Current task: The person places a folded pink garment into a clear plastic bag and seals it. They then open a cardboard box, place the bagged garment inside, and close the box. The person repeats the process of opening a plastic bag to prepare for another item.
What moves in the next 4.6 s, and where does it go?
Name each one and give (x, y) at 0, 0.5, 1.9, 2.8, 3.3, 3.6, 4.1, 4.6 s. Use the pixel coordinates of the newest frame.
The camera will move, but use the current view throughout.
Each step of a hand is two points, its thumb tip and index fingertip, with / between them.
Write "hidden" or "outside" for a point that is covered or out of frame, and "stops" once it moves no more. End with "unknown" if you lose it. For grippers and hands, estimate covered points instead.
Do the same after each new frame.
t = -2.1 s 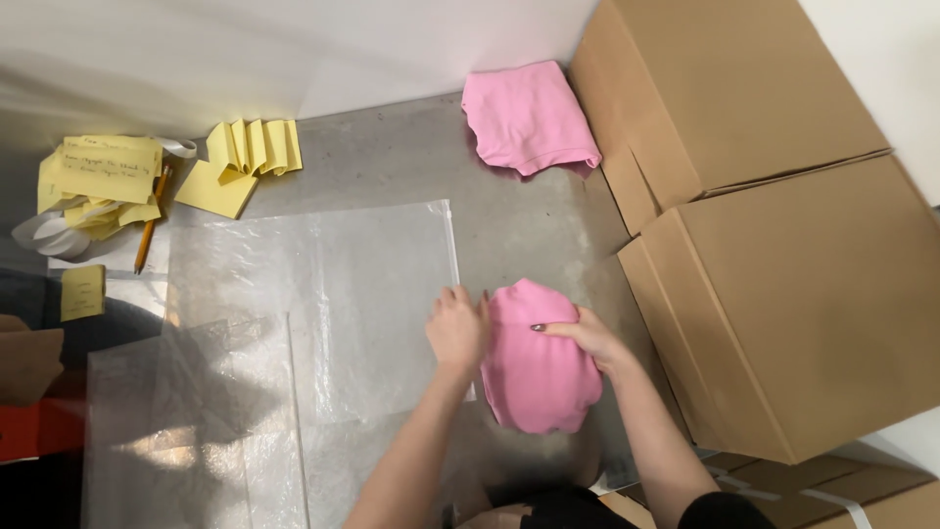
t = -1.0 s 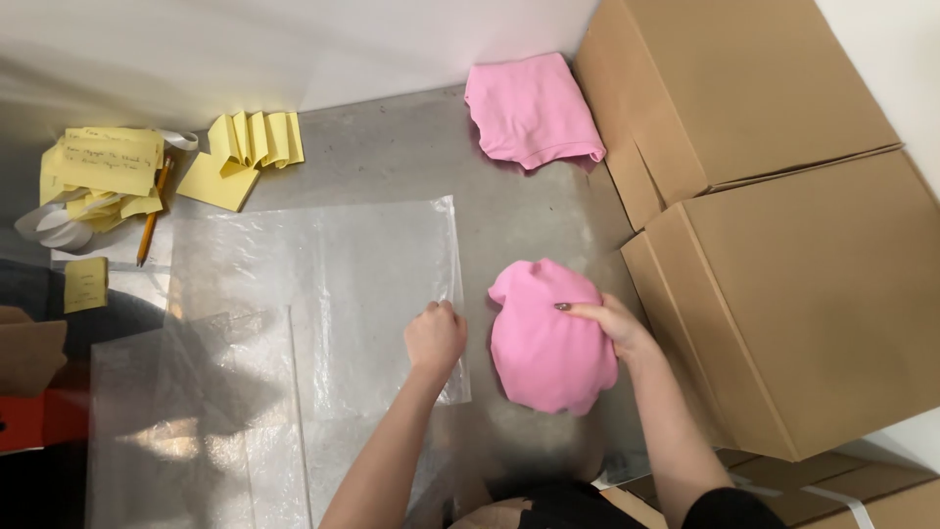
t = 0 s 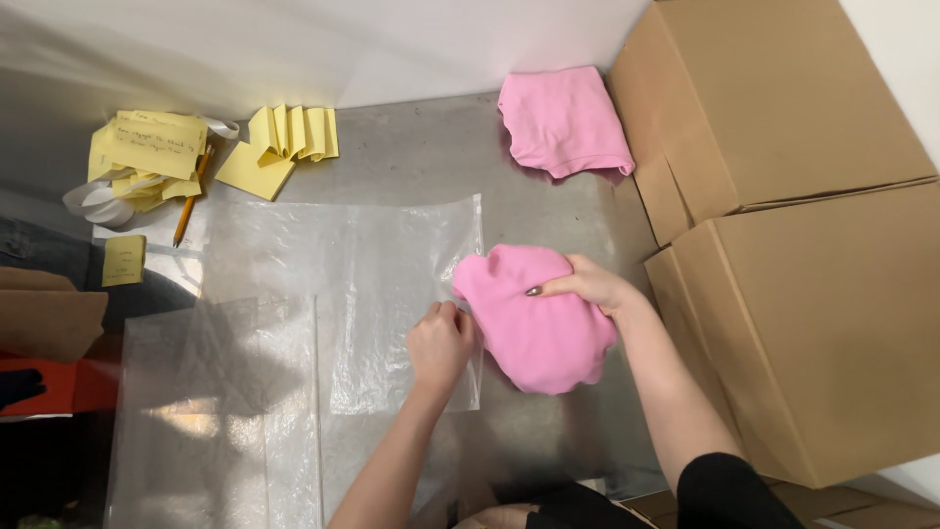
folded pink garment: (538, 317) (545, 326) (430, 278) (336, 285) (229, 276) (242, 274) (251, 272) (251, 272)
clear plastic zip bag: (341, 306) (343, 305) (332, 289) (350, 295) (359, 298) (353, 293) (343, 289) (338, 291)
left hand: (457, 317)/(454, 329) (439, 309)/(438, 323) (450, 382)/(444, 391) (475, 372)/(466, 373) (469, 380)/(462, 385) (470, 383)/(460, 379) (482, 327)/(458, 344) (482, 203)/(479, 193)
right hand: (529, 300)/(527, 274) (532, 308)/(533, 283) (432, 237)/(433, 245) (343, 280)/(363, 248) (238, 282)/(247, 258) (304, 289)/(299, 258) (514, 245)/(506, 248) (487, 219)/(490, 222)

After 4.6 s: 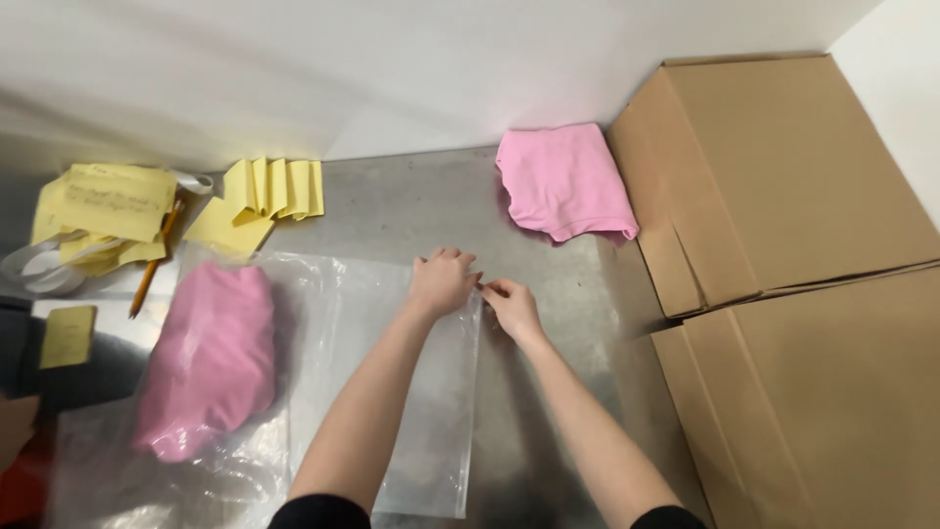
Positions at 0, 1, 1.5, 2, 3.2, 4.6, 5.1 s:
folded pink garment: (210, 357) (210, 357) (216, 353) (217, 364) (367, 400) (354, 409) (374, 385)
clear plastic zip bag: (311, 375) (314, 369) (320, 352) (318, 357) (477, 411) (426, 461) (367, 428)
left hand: (474, 276)/(472, 262) (484, 272)/(476, 268) (456, 219)/(444, 220) (445, 231)/(429, 216) outside/(510, 499) outside (247, 510)/(300, 506)
right hand: (479, 288)/(482, 290) (480, 289)/(481, 288) (486, 433)/(486, 433) (492, 438)/(489, 444) (651, 389)/(635, 375) (542, 391)/(543, 410) (446, 312)/(451, 319)

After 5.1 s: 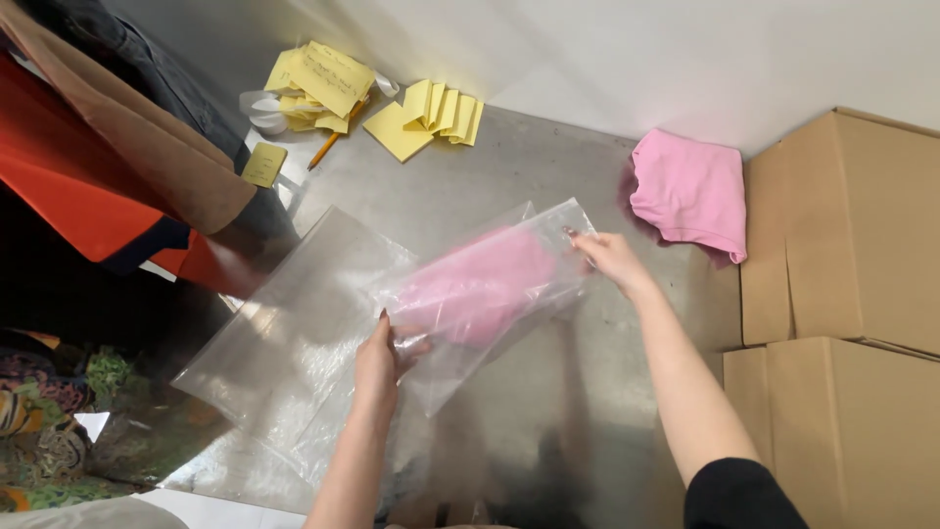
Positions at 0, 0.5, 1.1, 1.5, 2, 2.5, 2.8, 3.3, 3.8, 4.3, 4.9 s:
left hand: (385, 315)/(418, 332) (415, 379)/(424, 358) (410, 369)/(432, 390) (404, 334)/(411, 359) (404, 325)/(386, 317) (474, 298)/(467, 265) stops
right hand: (572, 241)/(572, 250) (602, 301)/(591, 295) (585, 280)/(611, 302) (574, 282)/(588, 285) (493, 290)/(497, 252) (482, 294)/(483, 259) (478, 292)/(481, 255) (474, 290)/(479, 255) (473, 290)/(480, 252) (480, 287)/(495, 244) (478, 288)/(494, 248)

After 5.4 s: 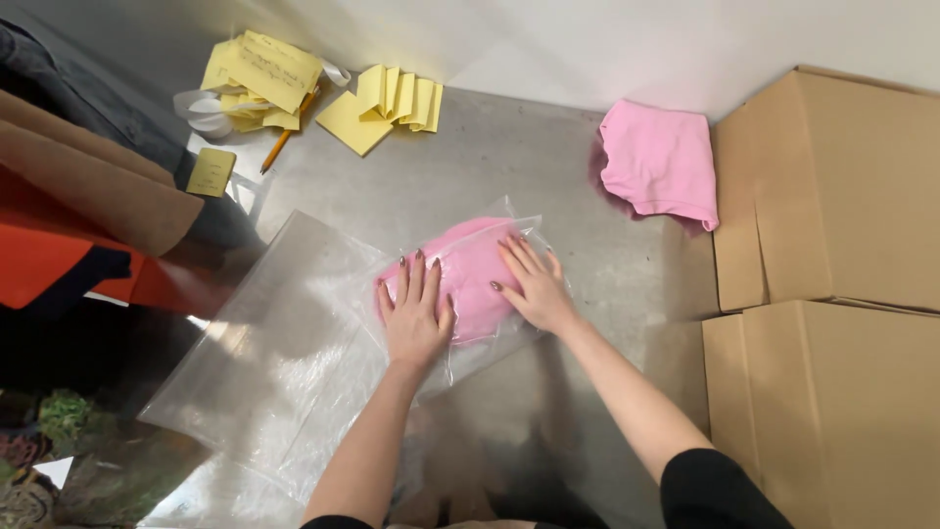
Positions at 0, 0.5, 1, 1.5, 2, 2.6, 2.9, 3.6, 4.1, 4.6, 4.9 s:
folded pink garment: (457, 279) (457, 279) (457, 279) (512, 349) (508, 377) (513, 385) (501, 363) (282, 319) (283, 300) (348, 255) (348, 255)
clear plastic zip bag: (458, 291) (465, 300) (461, 304) (515, 327) (503, 360) (513, 368) (502, 344) (283, 307) (299, 287) (355, 242) (355, 242)
left hand: (447, 296)/(438, 261) (450, 414)/(442, 353) (394, 408)/(418, 373) (401, 293)/(414, 296) (425, 343)/(421, 344) (419, 357)/(409, 384) (390, 340)/(384, 369) (242, 315)/(185, 286) (337, 295)/(297, 276) (696, 270)/(672, 267) (859, 265)/(770, 261)
right hand: (497, 288)/(498, 249) (575, 353)/(554, 298) (567, 315)/(556, 303) (657, 270)/(654, 271) (590, 339)/(606, 330) (597, 372)/(598, 382) (594, 348)/(595, 354) (348, 339)/(354, 290) (470, 317)/(470, 284) (864, 319)/(889, 294) outside

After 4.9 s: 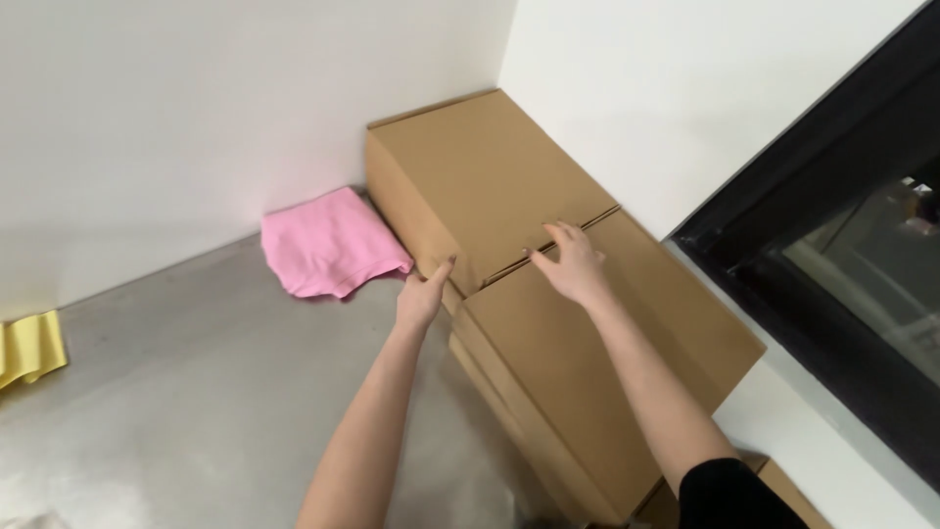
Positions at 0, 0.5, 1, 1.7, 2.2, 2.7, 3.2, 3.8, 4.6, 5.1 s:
brown cardboard box with hinged lid: (488, 188) (495, 184) (494, 180) (494, 179) (494, 174) (496, 154) (352, 257) (304, 399) (303, 407) (295, 412)
left hand: (458, 257)/(429, 280) (489, 229)/(456, 266) (495, 226)/(447, 260) (497, 222)/(463, 256) (506, 208)/(465, 236) (486, 179)/(447, 219) (362, 411)/(327, 425) outside outside outside
right hand: (532, 253)/(543, 226) (519, 255)/(525, 223) (494, 270)/(506, 222) (490, 279)/(487, 216) (500, 255)/(501, 184) (585, 226)/(632, 206) (417, 389)/(484, 319) (403, 423)/(393, 399) (390, 437)/(431, 406) (373, 449)/(380, 427)

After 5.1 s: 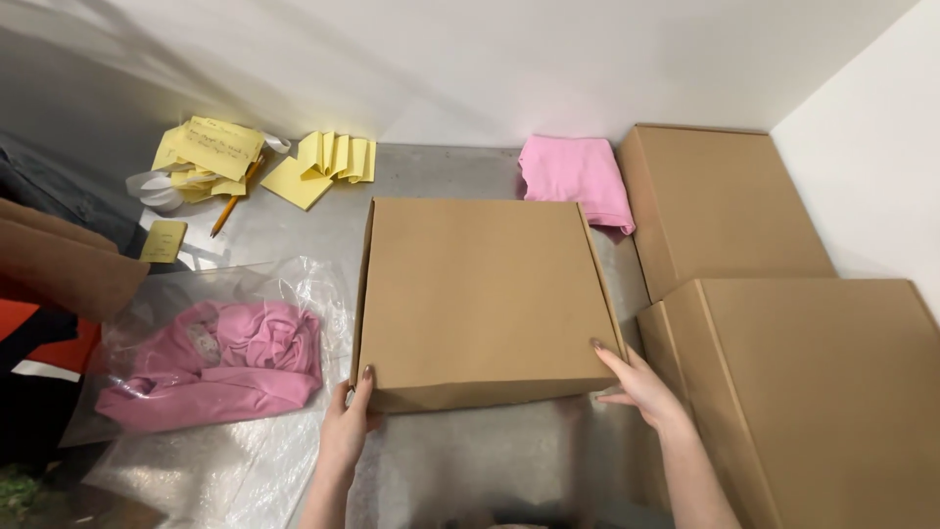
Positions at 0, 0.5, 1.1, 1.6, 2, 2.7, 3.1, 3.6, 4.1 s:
folded pink garment: (217, 366) (217, 366) (217, 366) (217, 366) (217, 366) (217, 366) (217, 366) (215, 379) (189, 395)
clear plastic zip bag: (220, 351) (220, 351) (220, 351) (220, 351) (220, 351) (220, 351) (220, 351) (212, 371) (178, 389)
brown cardboard box with hinged lid: (485, 301) (492, 315) (486, 266) (471, 259) (447, 203) (482, 191) stops
left hand: (368, 370)/(365, 377) (363, 382)/(347, 444) (364, 241)/(282, 200) (312, 196)/(310, 218) (284, 72)/(286, 86) (237, 273)/(234, 266) (211, 432)/(183, 452) (187, 397)/(200, 415) (165, 428)/(157, 442)
right hand: (597, 348)/(592, 340) (617, 346)/(618, 346) (675, 243)/(703, 235) (627, 180)/(636, 207) (610, 47)/(621, 89) (489, 154)/(506, 112) (255, 295)/(243, 259) (251, 298)/(271, 287) (195, 293)/(214, 290)

